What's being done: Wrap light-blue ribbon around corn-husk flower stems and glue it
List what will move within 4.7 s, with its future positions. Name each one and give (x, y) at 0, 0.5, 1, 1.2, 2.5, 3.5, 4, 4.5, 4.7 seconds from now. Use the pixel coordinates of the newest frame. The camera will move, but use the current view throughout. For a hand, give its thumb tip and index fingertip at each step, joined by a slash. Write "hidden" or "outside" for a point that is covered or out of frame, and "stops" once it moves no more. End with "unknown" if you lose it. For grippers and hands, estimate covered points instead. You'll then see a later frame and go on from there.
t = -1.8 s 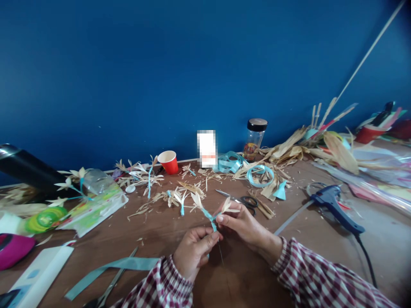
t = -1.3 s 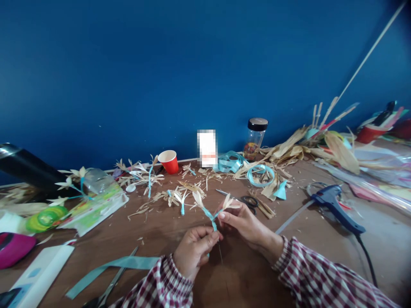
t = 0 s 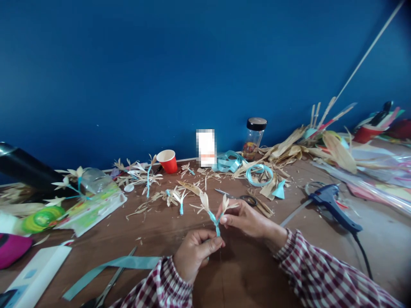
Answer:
corn-husk flower on long wire stem: (211, 216) (204, 209) (217, 208) (219, 208) (221, 210) (220, 209) (219, 214) (216, 220) (213, 219)
short corn-husk flower with blue stem: (223, 210) (211, 211) stops
long light-blue ribbon strip: (125, 261) (127, 255) (134, 261) (137, 258) (135, 258) (137, 257) (134, 255) stops
left hand: (221, 235)/(221, 245) (213, 227)/(211, 233) (219, 230)/(219, 237) (217, 230)/(218, 233) (211, 223)/(208, 230) (205, 220)/(200, 227) (204, 222)/(202, 213) (220, 238)/(212, 233) (219, 239)/(213, 234)
right hand: (220, 217)/(220, 219) (221, 207)/(224, 210) (215, 216)/(219, 225) (219, 211)/(212, 220) (219, 220)/(213, 217) (220, 221)/(219, 209) (216, 230)/(217, 211) (213, 240)/(211, 222) (215, 230)/(213, 212)

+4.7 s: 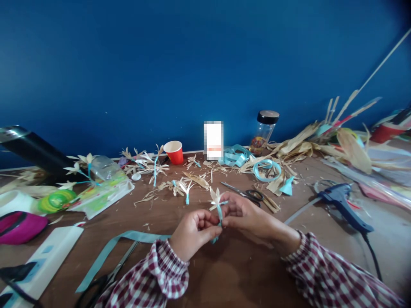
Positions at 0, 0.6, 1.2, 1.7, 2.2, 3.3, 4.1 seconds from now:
corn-husk flower on long wire stem: (220, 210) (210, 205) (200, 211) (199, 211) (200, 211) (199, 213) (201, 215)
long light-blue ribbon strip: (141, 237) (143, 233) (144, 230) (145, 229) stops
left hand: (226, 229)/(219, 225) (219, 219)/(215, 216) (216, 216)/(214, 212) (217, 217)/(213, 206) (215, 215)/(211, 216) stops
right hand: (222, 220)/(220, 203) (217, 228)/(218, 221) (218, 218)/(218, 216) (215, 216)/(216, 217) (217, 214)/(217, 214) stops

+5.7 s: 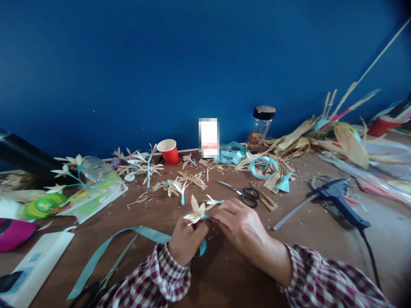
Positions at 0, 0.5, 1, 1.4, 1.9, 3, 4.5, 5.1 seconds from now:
corn-husk flower on long wire stem: (202, 216) (211, 209) (211, 206) (205, 203) (199, 206) (200, 215) (204, 204) (206, 203)
left hand: (210, 221)/(206, 231) (213, 224)/(211, 232) (215, 222)/(211, 231) (212, 217)/(208, 226) (215, 217)/(207, 228) (219, 224)/(212, 236) (215, 216)/(214, 215) (211, 219)/(211, 220)
right hand: (215, 219)/(213, 224) (216, 219)/(223, 231) (216, 215)/(214, 222) (216, 217)/(211, 221) (217, 221)/(216, 222) (218, 220)/(221, 227) (213, 213)/(219, 229) (211, 219)/(217, 224)

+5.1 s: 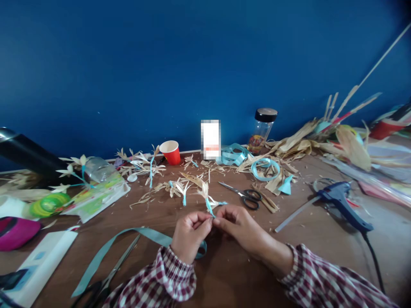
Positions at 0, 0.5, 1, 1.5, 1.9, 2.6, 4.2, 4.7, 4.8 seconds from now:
corn-husk flower on long wire stem: (208, 204) (201, 209) (204, 206) (205, 205) (207, 207) (216, 206) (199, 217) (201, 214) (206, 212)
left hand: (213, 220)/(212, 221) (215, 220)/(215, 219) (215, 217)/(212, 220) (212, 215)/(210, 219) (213, 216)/(211, 220) (219, 223)/(218, 228) unknown

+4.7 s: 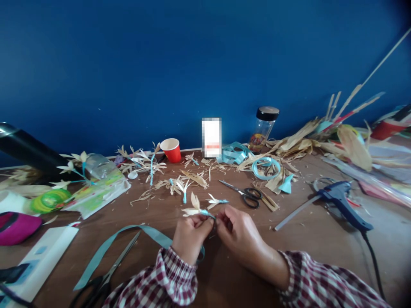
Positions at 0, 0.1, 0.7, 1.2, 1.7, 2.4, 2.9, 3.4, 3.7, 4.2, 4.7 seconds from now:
corn-husk flower on long wire stem: (202, 211) (206, 210) (208, 201) (219, 205) (222, 206) (225, 204) (221, 203) (213, 203) (206, 208) (217, 198) (212, 204)
long light-blue ribbon strip: (145, 228) (145, 228) (145, 226) (146, 227) (145, 227) (147, 233) (147, 231) (147, 229) (146, 227) (146, 228) (137, 231)
left hand: (214, 219)/(215, 226) (215, 218)/(215, 226) (213, 212)/(210, 216) (217, 222)/(212, 227) (219, 222)/(215, 230) (220, 220)/(218, 225) (219, 219)/(217, 224) (213, 214)/(212, 215) (212, 215)/(211, 219) (195, 203)/(199, 197) (212, 220)/(216, 218)
right hand: (219, 220)/(220, 225) (217, 219)/(222, 227) (216, 211)/(218, 219) (215, 218)/(219, 222) (215, 219)/(218, 223) (221, 210)/(223, 220) (218, 208)/(221, 218) (213, 218)/(214, 216) (219, 217)/(216, 219) (220, 210)/(222, 216) (214, 221)/(217, 228)

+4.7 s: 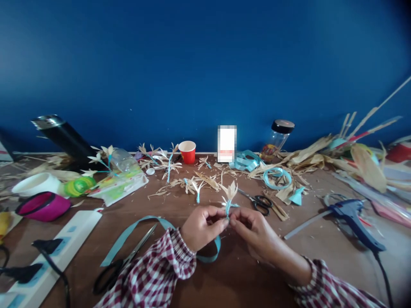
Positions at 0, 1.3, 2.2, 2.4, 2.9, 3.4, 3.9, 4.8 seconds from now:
corn-husk flower on long wire stem: (228, 205) (219, 207) stops
short corn-husk flower with blue stem: (229, 204) (224, 193) (230, 194) (232, 195) (234, 197) (236, 200) (236, 197) (231, 199)
long light-blue ribbon strip: (161, 221) (164, 223) stops
left hand: (228, 220)/(231, 218) (226, 214)/(224, 215) (225, 212)/(224, 220) (225, 211)/(225, 219) (226, 211)/(223, 221) (226, 211)/(223, 219) (226, 212)/(224, 221) (225, 210)/(224, 213)
right hand: (229, 221)/(231, 227) (225, 212)/(226, 212) (228, 214)/(233, 211) (228, 213)/(234, 209) (231, 205)/(231, 206) (229, 206)/(228, 211) (231, 202)/(231, 210) (225, 213)/(225, 213)

